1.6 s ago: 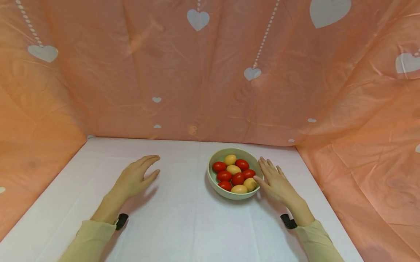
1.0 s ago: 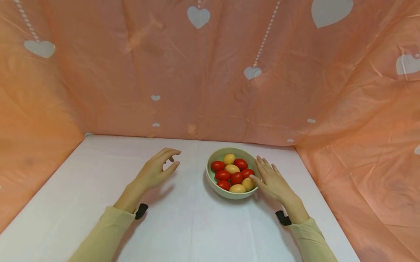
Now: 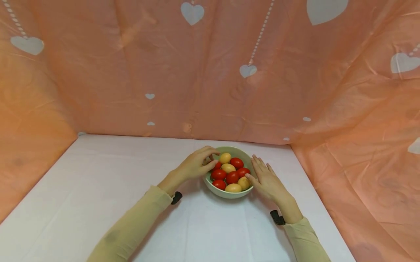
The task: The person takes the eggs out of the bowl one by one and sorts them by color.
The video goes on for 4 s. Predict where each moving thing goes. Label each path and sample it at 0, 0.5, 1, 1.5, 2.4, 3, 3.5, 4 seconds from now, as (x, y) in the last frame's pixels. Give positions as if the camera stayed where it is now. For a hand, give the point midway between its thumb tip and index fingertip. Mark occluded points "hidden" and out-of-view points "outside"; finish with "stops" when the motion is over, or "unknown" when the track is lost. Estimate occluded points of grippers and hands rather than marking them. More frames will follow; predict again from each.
red egg: (219, 174) (219, 174) (219, 174) (220, 175) (220, 174) (221, 171) (220, 169) (215, 164)
left hand: (216, 159) (220, 166) (218, 175) (217, 176) (217, 176) (218, 173) (219, 171) (213, 166)

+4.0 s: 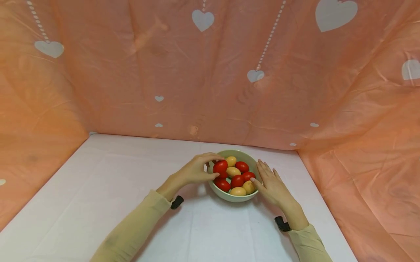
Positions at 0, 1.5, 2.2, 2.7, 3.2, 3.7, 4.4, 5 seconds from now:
red egg: (220, 167) (161, 163) (140, 163) (136, 163) stops
left hand: (219, 169) (159, 164) (138, 164) (134, 162) (133, 162) (133, 162) (134, 161) (151, 154)

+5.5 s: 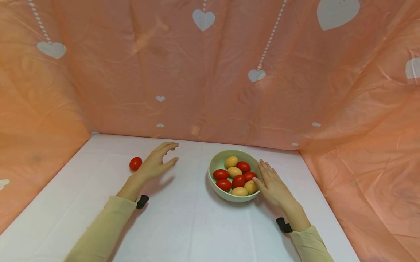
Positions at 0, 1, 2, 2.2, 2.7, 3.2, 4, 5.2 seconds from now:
red egg: (220, 175) (220, 175) (222, 173) (222, 173) (222, 174) (223, 173) (223, 168) (201, 157)
left hand: (176, 152) (217, 158) (222, 176) (221, 177) (221, 177) (222, 176) (222, 169) (200, 157)

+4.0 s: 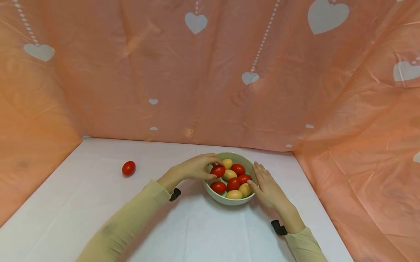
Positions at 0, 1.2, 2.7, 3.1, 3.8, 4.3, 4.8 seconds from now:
red egg: (218, 171) (195, 160) (150, 164) (146, 167) (142, 168) stops
left hand: (217, 172) (195, 160) (149, 165) (146, 168) (142, 169) stops

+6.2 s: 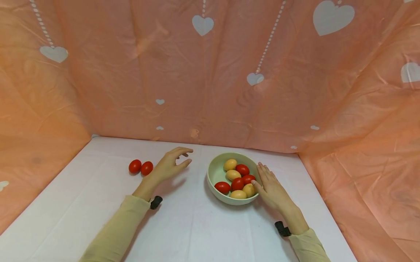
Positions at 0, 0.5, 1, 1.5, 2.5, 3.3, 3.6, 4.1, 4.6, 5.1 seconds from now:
red egg: (222, 188) (222, 188) (222, 188) (222, 188) (224, 185) (226, 177) (224, 172) (215, 159) (195, 157) (172, 161)
left hand: (189, 157) (204, 159) (218, 167) (225, 182) (224, 186) (225, 178) (223, 173) (214, 160) (195, 158) (173, 162)

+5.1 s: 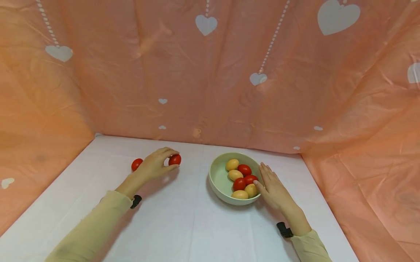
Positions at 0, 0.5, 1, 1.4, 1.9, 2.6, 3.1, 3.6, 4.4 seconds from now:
red egg: (175, 160) (164, 164) (162, 166) stops
left hand: (175, 161) (165, 165) (163, 167) (162, 167) (161, 166) (181, 157) (207, 161) (228, 170) (237, 182)

